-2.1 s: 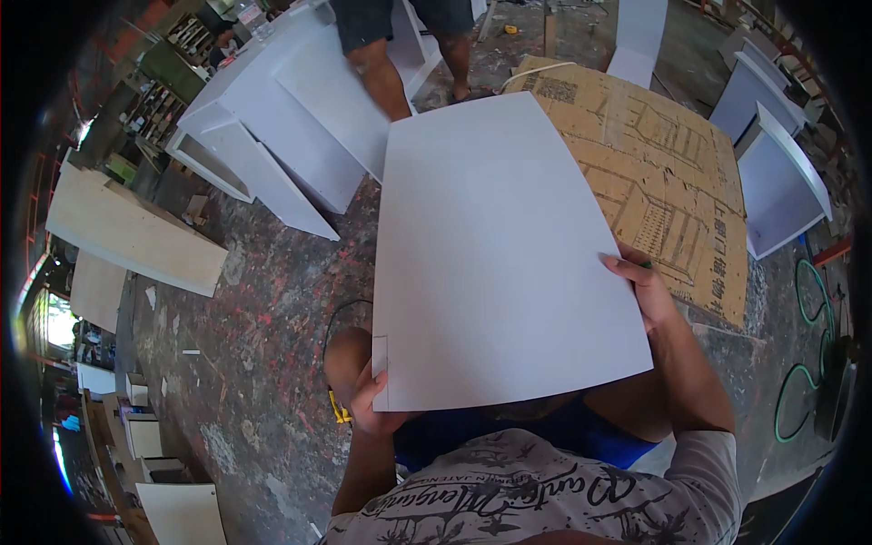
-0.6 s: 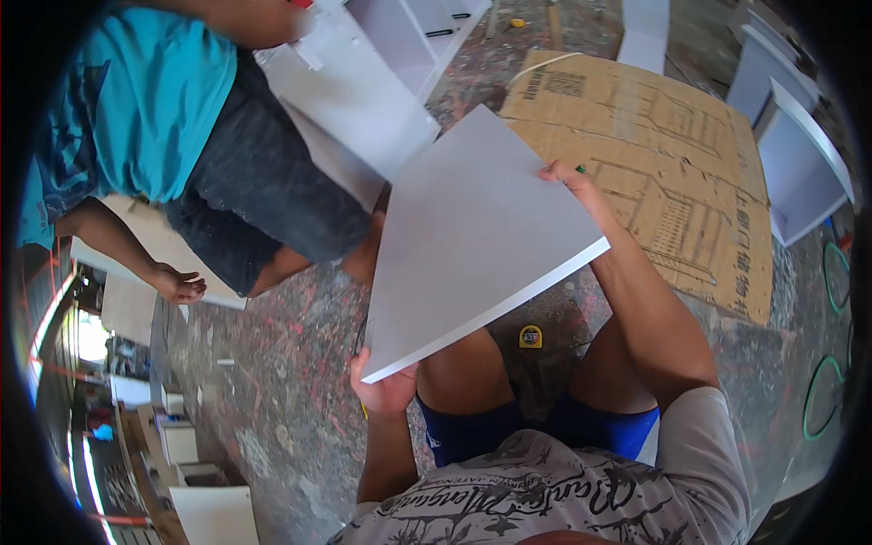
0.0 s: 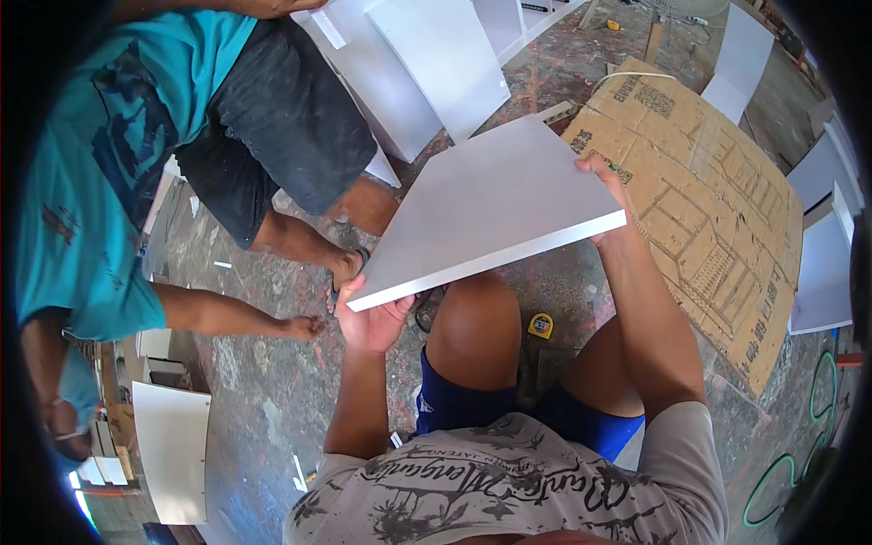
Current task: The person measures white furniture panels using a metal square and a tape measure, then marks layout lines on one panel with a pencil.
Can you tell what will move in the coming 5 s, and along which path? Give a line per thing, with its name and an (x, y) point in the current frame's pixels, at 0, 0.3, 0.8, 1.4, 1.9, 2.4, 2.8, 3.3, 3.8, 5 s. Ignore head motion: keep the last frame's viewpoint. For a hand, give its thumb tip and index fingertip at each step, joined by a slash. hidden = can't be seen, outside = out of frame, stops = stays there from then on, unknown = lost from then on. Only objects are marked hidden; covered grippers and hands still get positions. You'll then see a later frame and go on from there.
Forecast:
white panel with corner marking: (484, 204) (459, 200) (428, 204) (397, 232) (350, 247) (299, 179) (345, 123) (335, 115) (328, 124) (328, 124)
large white panel: (443, 54) (443, 54) (443, 54) (443, 54) (443, 54) (443, 54) (443, 54) (443, 54) (443, 54) (488, 23)
green pencil: (610, 166) (578, 181) (529, 204) (480, 227) (471, 229) (546, 199) (628, 217) (678, 266) (724, 271) (742, 317)
left hand: (354, 275)/(383, 256) (326, 252)/(357, 241) (305, 241)/(344, 232) (297, 262)/(338, 248) (294, 270)/(296, 262) (234, 155)/(242, 155) (366, 130)/(318, 123) (383, 141)/(345, 128) (421, 127)/(404, 127) (456, 49)/(446, 43)
right hand: (578, 163)/(555, 166) (556, 166)/(538, 169) (522, 172)/(507, 174) (467, 214)/(461, 211) (449, 236)/(447, 237) (532, 176)/(514, 186) (621, 186)/(596, 194) (679, 237)/(654, 245) (732, 252)/(707, 249) (757, 293)/(719, 275)

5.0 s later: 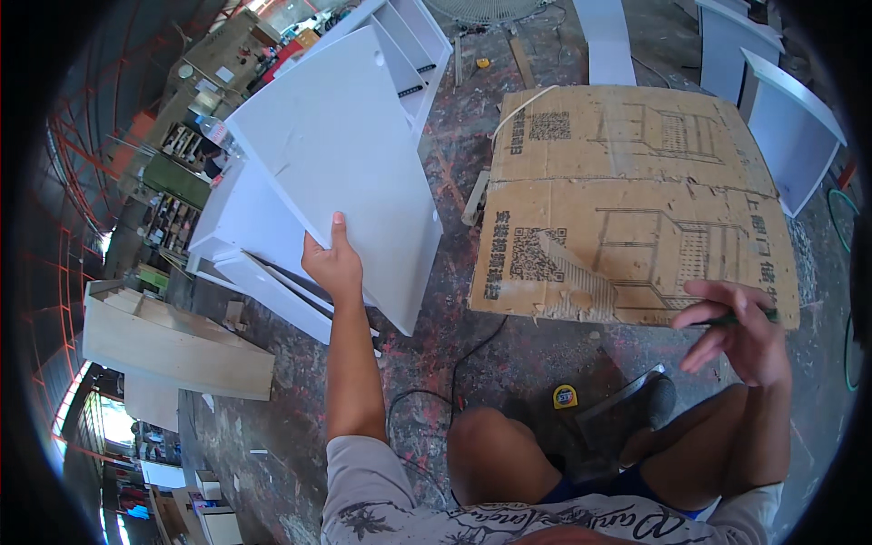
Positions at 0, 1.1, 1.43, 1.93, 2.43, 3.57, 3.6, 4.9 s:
large white panel: (347, 170) (603, 297) (589, 286) (597, 305) (589, 312) stops
green pencil: (736, 317) (660, 503) (656, 520) (655, 511) (707, 367) (680, 407) (673, 415) (618, 415)
left hand: (335, 214)/(325, 209) (568, 378)/(591, 370) (526, 336)/(553, 329) (594, 394)/(627, 376) (566, 423)/(577, 414) (606, 427)/(610, 414) (606, 427)/(610, 414) (438, 517)/(421, 508)
right hand: (741, 286)/(692, 287) (641, 517)/(613, 486) (636, 534)/(612, 494) (628, 526)/(605, 492) (674, 368)/(662, 351) (656, 403)/(653, 384) (655, 408)/(652, 391) (582, 431)/(574, 423)

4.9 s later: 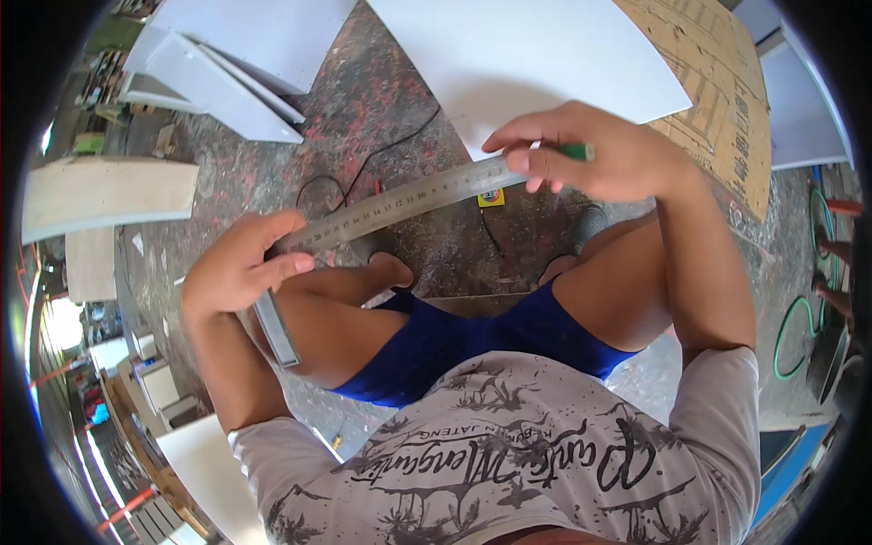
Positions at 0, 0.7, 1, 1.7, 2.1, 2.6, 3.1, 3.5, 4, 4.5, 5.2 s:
green pencil: (565, 151) (547, 130) (561, 127) (563, 140) (567, 144) (552, 106) (552, 103) (555, 102) (555, 100) (560, 104) (562, 105)
metal try square: (375, 215) (414, 174) (426, 170) (436, 187) (436, 186) (434, 181) (434, 186) (433, 183) (430, 182) (429, 189) (430, 189)
left hand: (316, 265)/(300, 257) (399, 201)/(417, 165) (407, 211)/(435, 159) (413, 210)/(444, 171) (412, 209)/(443, 172) (415, 204)/(450, 159) (408, 207)/(445, 168) (413, 208)/(449, 162) (409, 205)/(444, 161) (407, 210)/(440, 174) (404, 207)/(439, 172)
right hand: (516, 152)/(506, 155) (508, 117)/(505, 107) (524, 111)/(519, 100) (524, 133)/(523, 119) (529, 134)/(525, 119) (512, 94)/(522, 92) (516, 90)/(526, 84) (516, 88)/(531, 82) (518, 84)/(532, 79) (526, 89)/(533, 86) (526, 89)/(534, 84)

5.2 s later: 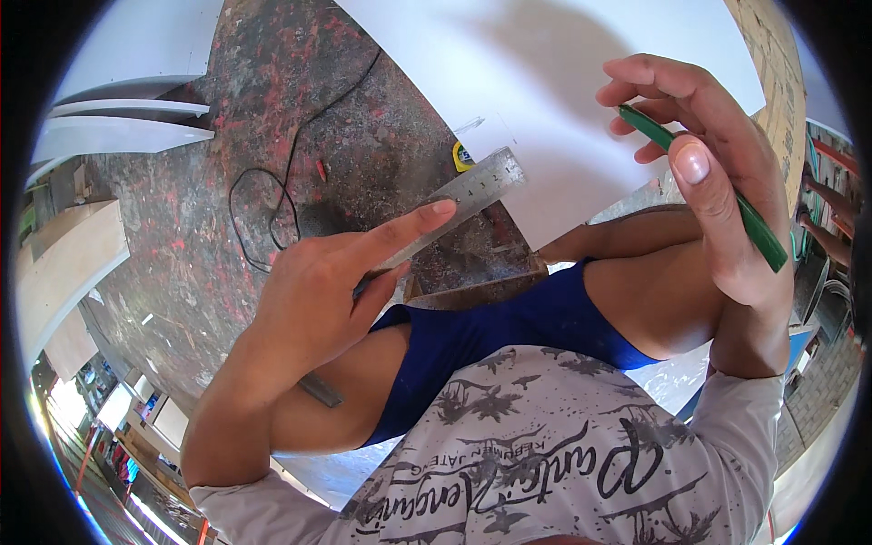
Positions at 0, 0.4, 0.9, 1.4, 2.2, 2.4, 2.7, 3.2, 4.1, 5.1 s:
white panel with corner marking: (117, 136) (117, 136) (117, 136) (117, 136) (117, 136) (117, 136) (117, 136) (117, 136) (117, 136) (90, 127)
green pencil: (715, 184) (714, 181) (713, 179) (709, 178) (707, 176) (705, 173) (705, 171) (705, 181) hidden (127, 34)
left hand: (388, 271)/(433, 206) (388, 272)/(431, 206) (385, 271)/(429, 206) (389, 272)/(428, 206) (409, 266)/(453, 201) stops
right hand: (682, 150)/(622, 71) (682, 149)/(624, 68) (677, 148)/(621, 68) (678, 148)/(620, 68) (689, 133)/(627, 72) (686, 130)/(621, 70) (687, 129)/(626, 71) (683, 140)/(632, 84) unknown

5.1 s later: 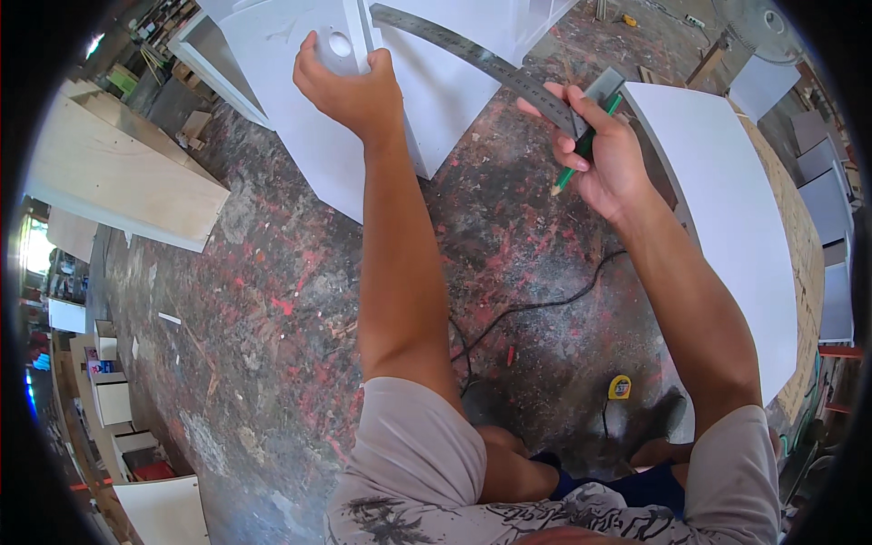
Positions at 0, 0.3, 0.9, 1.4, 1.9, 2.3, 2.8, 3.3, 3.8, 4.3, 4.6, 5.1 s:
white panel with corner marking: (302, 102) (295, 103) (295, 104) (306, 108) (348, 129) (291, 155) (265, 191) (249, 217) (249, 222) (244, 219) (241, 224) (289, 171)
narrow white panel: (409, 136) (409, 136) (409, 136) (409, 136) (409, 136) (340, 160) (249, 154) (219, 173) (225, 179) (230, 179) (228, 184) (335, 168)
green pencil: (586, 143) (586, 135) (593, 131) (595, 130) (588, 147) (576, 235) (548, 279) (534, 287) (529, 291) (531, 290) (531, 294) (637, 274)
metal try square: (504, 72) (501, 67) (509, 63) (510, 66) (498, 84) (407, 190) (373, 228) (355, 239) (364, 238) (372, 232) (371, 235) (473, 192)
left hand: (371, 54)/(313, 36) (363, 60)/(309, 42) (367, 60)/(311, 43) (362, 17)/outside outside (193, 91)/(216, 60) (141, 167)/(173, 124) (128, 231)/(150, 176) (128, 250)/(141, 196) (136, 263)/(147, 202) (133, 277)/(145, 211) (161, 125)/(189, 102)
right hand: (580, 90)/(547, 89) (577, 86)/(544, 85) (586, 75)/(550, 76) (586, 77)/(547, 80) (574, 93)/(533, 95) (497, 222)/(474, 216) (480, 282)/(465, 274) (484, 296)/(472, 292) (485, 300)/(478, 291) (494, 298)/(489, 292) (492, 303)/(489, 295) (615, 256)/(597, 254)

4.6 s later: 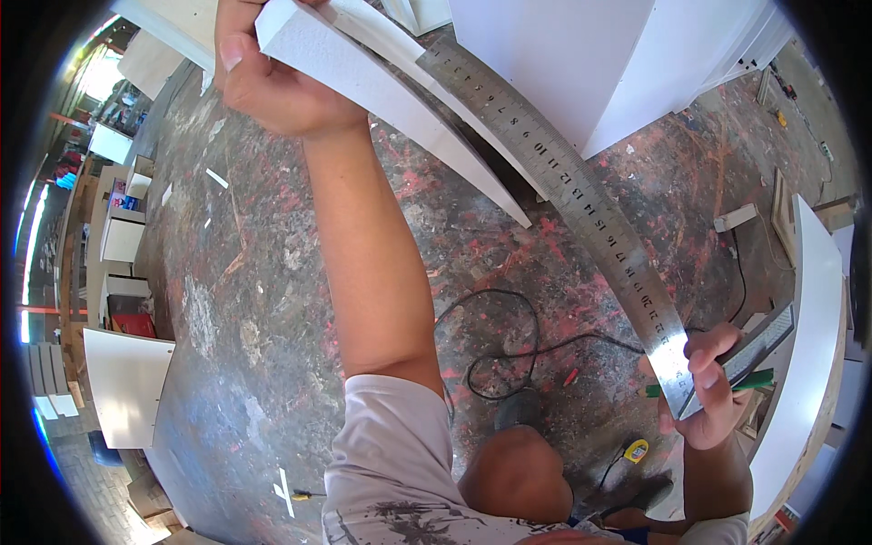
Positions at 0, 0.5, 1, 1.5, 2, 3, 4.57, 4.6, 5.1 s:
white panel with corner marking: (388, 106) (477, 80) (545, 56) (523, 71) stops
narrow white panel: (395, 52) (539, 107) (592, 98) (579, 118) stops
green pencil: (736, 381) (781, 396) (775, 512) outside outside (746, 544) (736, 533) stops
metal try square: (593, 218) (711, 243) (816, 382) (755, 518) outside (679, 532) stops
left hand: (216, 84)/outside outside outside (781, 458)/(787, 425) (745, 518)/(745, 503) (655, 543)/(694, 527) stops
right hand: (700, 371)/(691, 358) (778, 374)/(765, 362) unknown

